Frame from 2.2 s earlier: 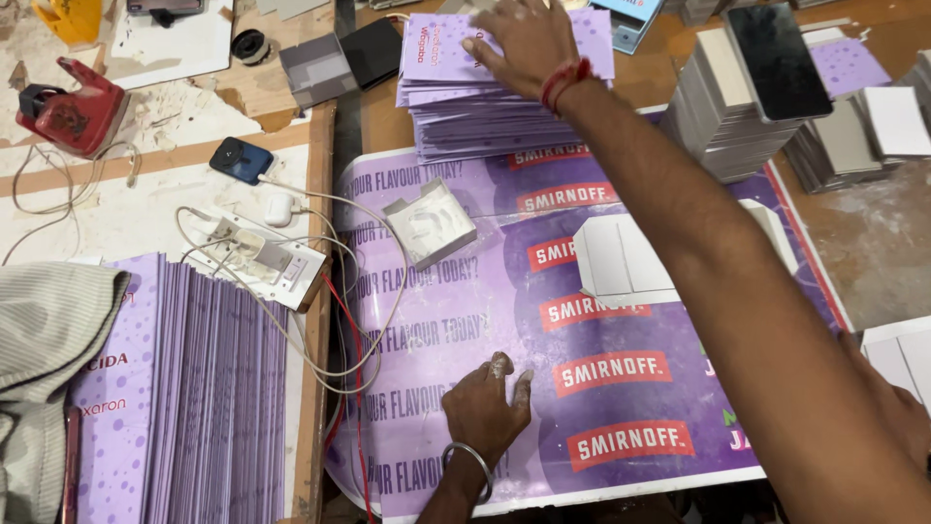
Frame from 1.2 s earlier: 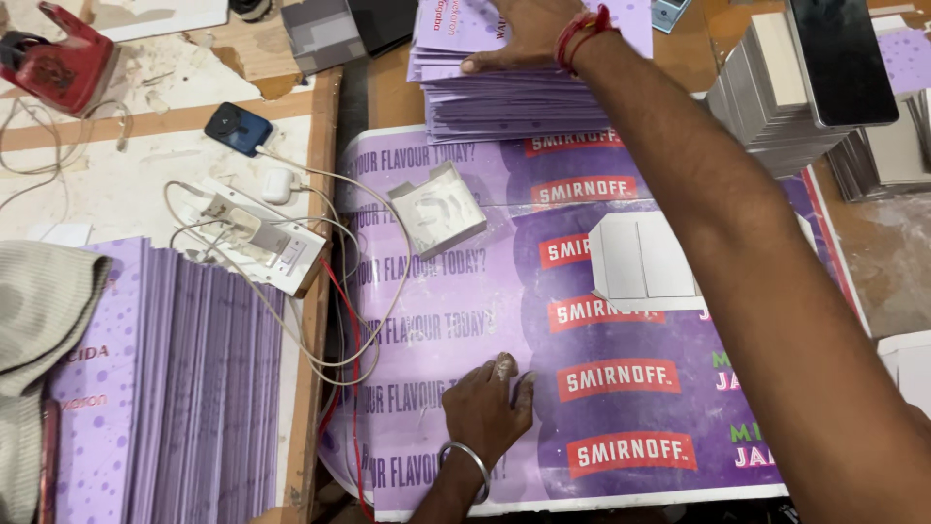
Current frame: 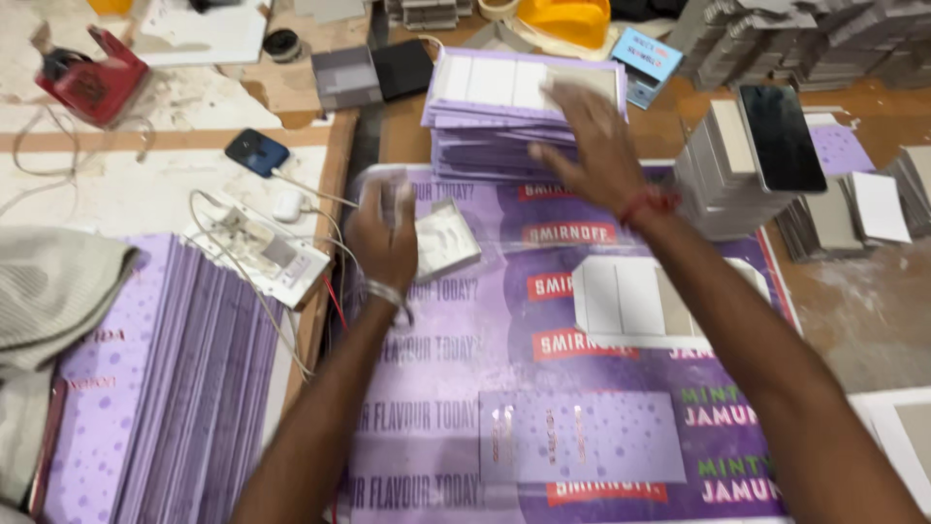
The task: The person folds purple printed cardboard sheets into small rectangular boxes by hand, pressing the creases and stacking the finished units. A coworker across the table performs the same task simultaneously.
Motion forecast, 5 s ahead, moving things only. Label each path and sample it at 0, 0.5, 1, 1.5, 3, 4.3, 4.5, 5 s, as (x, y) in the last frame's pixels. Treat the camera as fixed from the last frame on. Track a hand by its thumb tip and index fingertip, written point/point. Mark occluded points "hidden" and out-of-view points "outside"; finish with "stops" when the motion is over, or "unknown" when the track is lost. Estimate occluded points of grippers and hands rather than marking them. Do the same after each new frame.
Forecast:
purple dotted printed box cover: (582, 437) (582, 437) (582, 437) (582, 437) (582, 437) (589, 445) (601, 463) (605, 444)
left hand: (408, 194)/(398, 194) (467, 123)/(432, 79) (494, 145)/(448, 109) (539, 124)/(504, 93) (540, 158)/(495, 107) (524, 477)/(502, 390) (535, 476)/(517, 431) (511, 460)/(515, 468)
right hand: (537, 154)/(553, 95) (499, 134)/(496, 92) (496, 132)/(493, 88) (509, 128)/(506, 88) (516, 99)/(531, 59) (643, 480)/(694, 386) (667, 462)/(698, 429) (707, 466)/(726, 473)

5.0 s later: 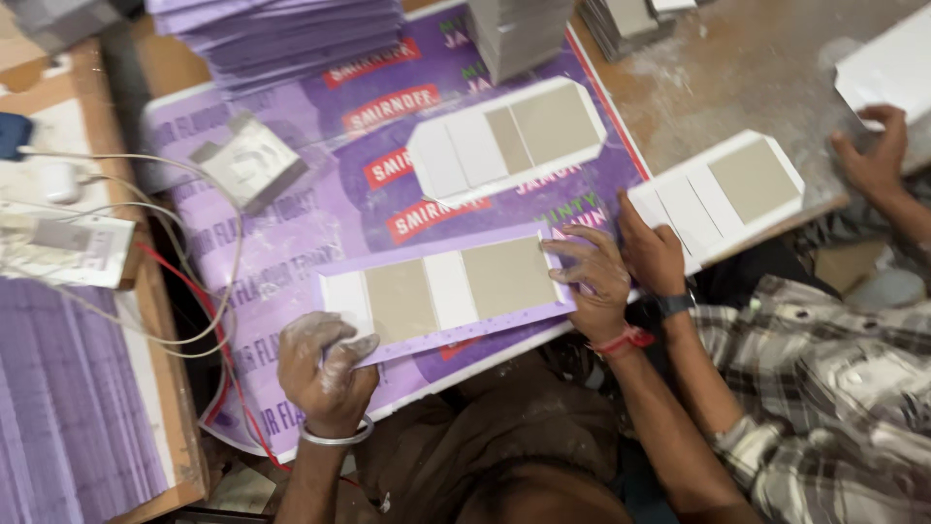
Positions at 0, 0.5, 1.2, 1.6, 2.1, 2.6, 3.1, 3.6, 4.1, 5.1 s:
purple dotted printed box cover: (448, 291) (331, 69) outside outside outside outside hidden hidden hidden hidden
purple-edged white cover with grey panels: (506, 140) (506, 140) (506, 140) (506, 140) (507, 173) (471, 308) (454, 323) (453, 317) (451, 325) (442, 334)
left hand: (366, 335)/(365, 339) (371, 280)/(357, 271) (389, 284)/(370, 280) (391, 281)/(372, 275) (391, 278)/(373, 274) (420, 320)/(360, 284) (391, 345)/(380, 317) (377, 326)/(368, 301) (430, 325)/(392, 290) (366, 358)/(325, 343)
right hand: (544, 277)/(556, 277) (462, 25)/(468, 4) outside outside (459, 290)/(489, 200) (468, 384)/(456, 349) (448, 381)/(446, 334) (478, 305)/(460, 264) (475, 300)/(469, 284) (447, 353)/(412, 281)

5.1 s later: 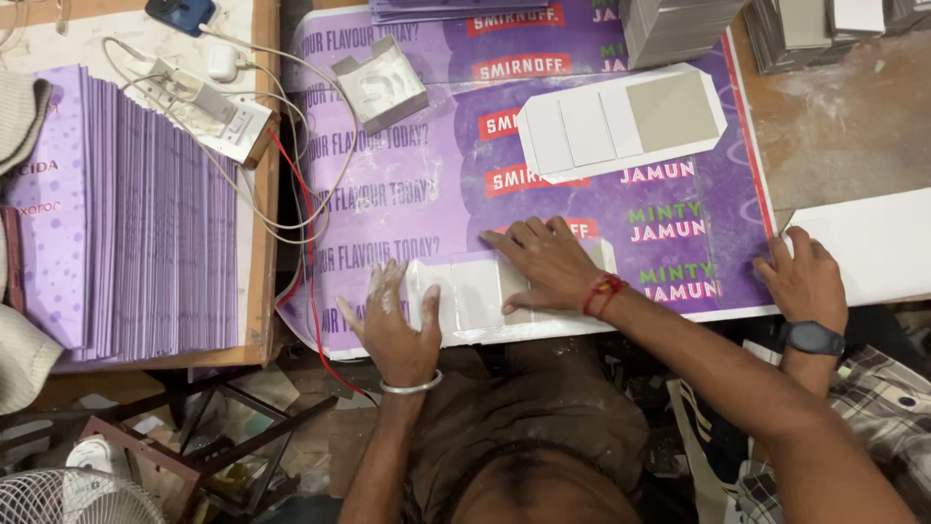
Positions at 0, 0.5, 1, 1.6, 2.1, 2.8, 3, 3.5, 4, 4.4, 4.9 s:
purple-edged white cover with grey panels: (506, 293) (518, 237) (498, 286) (492, 303) (500, 305) (496, 297) stops
left hand: (436, 290)/(403, 266) (494, 291)/(474, 259) (465, 287)/(461, 250) (529, 311)/(474, 269) (515, 314)/(483, 283) (442, 248)/(415, 203) (444, 242)/(414, 197) (457, 255)/(433, 217) (451, 254)/(410, 185) (444, 248)/(427, 193) (462, 242)/(404, 205)
right hand: (506, 311)/(492, 235) (527, 251)/(532, 216) (531, 292)/(510, 244) (531, 305)/(511, 271) (521, 284)/(520, 262) (501, 222)/(504, 202) (497, 217)/(499, 194) (500, 220)/(503, 198) (496, 222)/(499, 194) (495, 225)/(498, 193) (497, 230)/(506, 183)

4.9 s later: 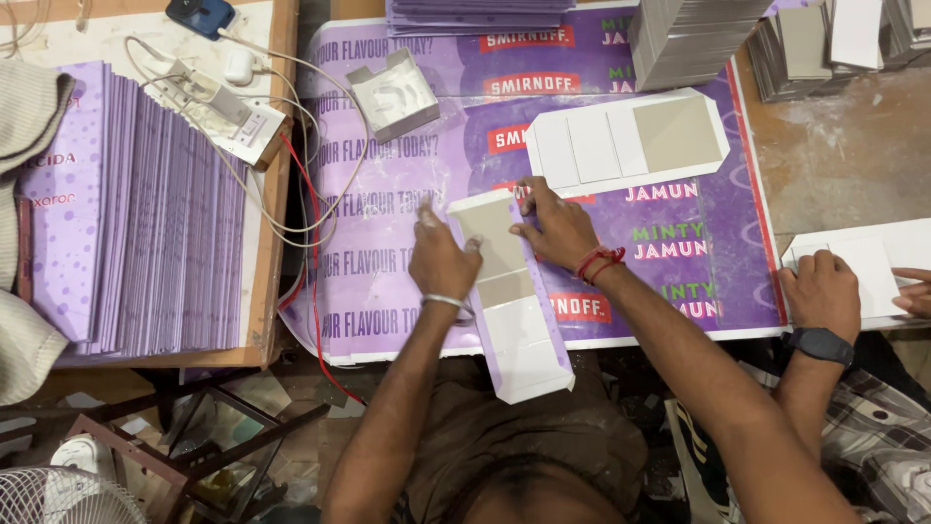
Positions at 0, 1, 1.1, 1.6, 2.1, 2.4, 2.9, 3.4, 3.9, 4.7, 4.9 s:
purple-edged white cover with grey panels: (509, 297) (515, 315) (514, 318) (517, 322) (517, 325) (528, 329) (514, 314) (504, 325) (497, 326) (496, 297) (494, 295)
left hand: (477, 243)/(423, 202) (478, 258)/(464, 235) (479, 261)/(462, 232) (482, 247)/(472, 239) (513, 281)/(456, 229) (509, 376)/(461, 330) (457, 330)/(473, 295) (537, 288)/(542, 251) (477, 285)/(456, 254) (459, 251)/(449, 230) (458, 251)/(449, 230)
right hand: (512, 232)/(524, 187) (509, 250)/(510, 196) (511, 252)/(514, 212) (520, 246)/(519, 230) (521, 248)/(527, 241) (518, 249)/(525, 220) (575, 265)/(571, 259) (529, 389)/(530, 372) (519, 276)/(528, 254) (522, 258)/(529, 246) (519, 260)/(525, 242)

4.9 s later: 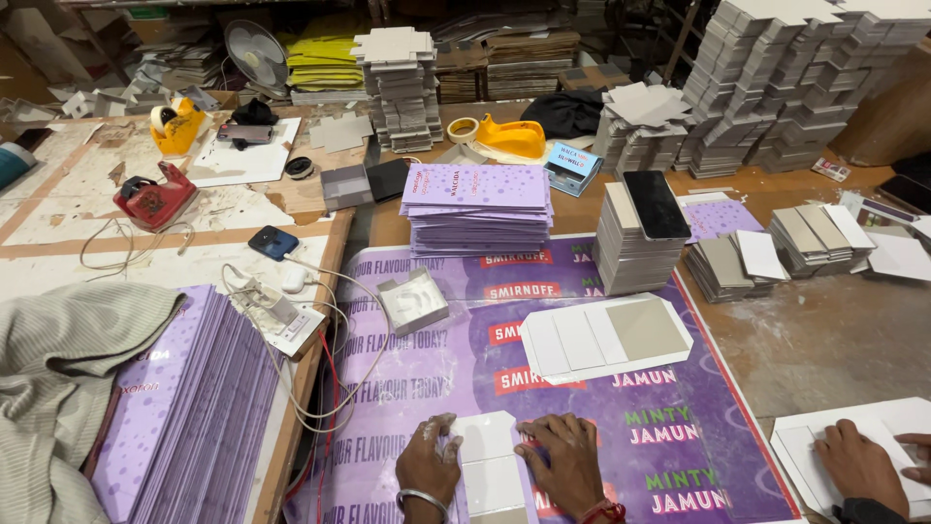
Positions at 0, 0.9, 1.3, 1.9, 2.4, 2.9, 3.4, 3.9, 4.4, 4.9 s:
purple-edged white cover with grey panels: (495, 491) (506, 506) outside outside outside outside outside outside outside outside
left hand: (459, 441)/(449, 419) (459, 450)/(447, 419) (453, 446)/(448, 417) (448, 451)/(459, 414) (461, 459)/(432, 414) (466, 454)/(456, 403) (462, 457)/(461, 412) (482, 485)/(435, 462) (495, 458)/(478, 425) (512, 480)/(496, 438)
right hand: (517, 450)/(522, 431) (522, 451)/(524, 436) (522, 445)/(520, 422) (517, 447)/(518, 424) (512, 452)/(518, 432) (512, 450)/(518, 432) (515, 446)/(519, 431) (518, 461)/(519, 453) (519, 473)/(525, 411) (516, 468)/(504, 429)

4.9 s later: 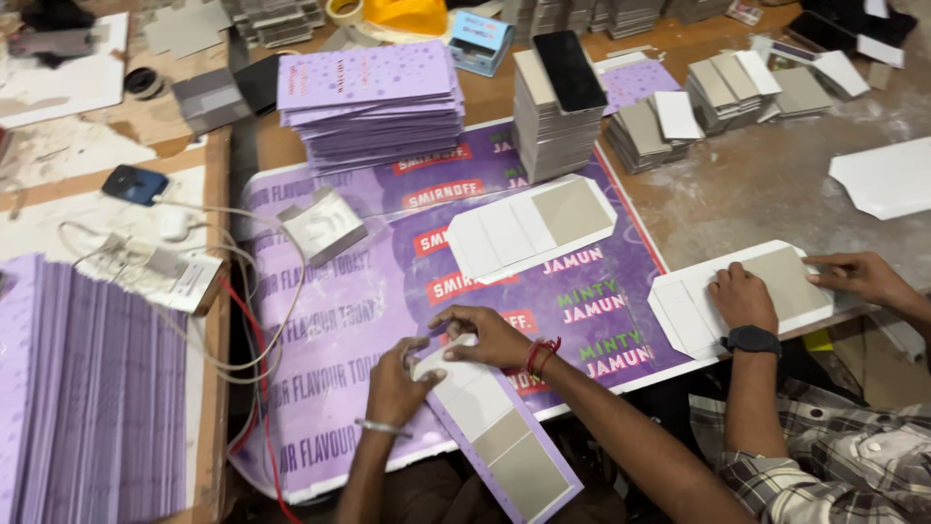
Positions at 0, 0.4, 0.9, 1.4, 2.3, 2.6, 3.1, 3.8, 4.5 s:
purple-edged white cover with grey panels: (496, 434) (470, 435) (474, 444) (457, 446) (443, 405) (432, 403) (441, 394) (448, 379) (449, 387)
left hand: (445, 372)/(425, 338) (421, 367)/(407, 357) (454, 411)/(404, 372) (425, 417)/(371, 391) (416, 436)/(397, 449) (397, 353)/(376, 363) (431, 472)/(408, 458) (474, 373)/(459, 371) (472, 328)/(453, 288)
right hand: (447, 361)/(431, 327) (447, 367)/(436, 339) (449, 369)/(445, 358) (448, 359)/(446, 359) (429, 324)/(431, 322) (428, 320)/(433, 317) (448, 327)/(448, 300) (477, 406)/(484, 376) (479, 401)/(471, 367)

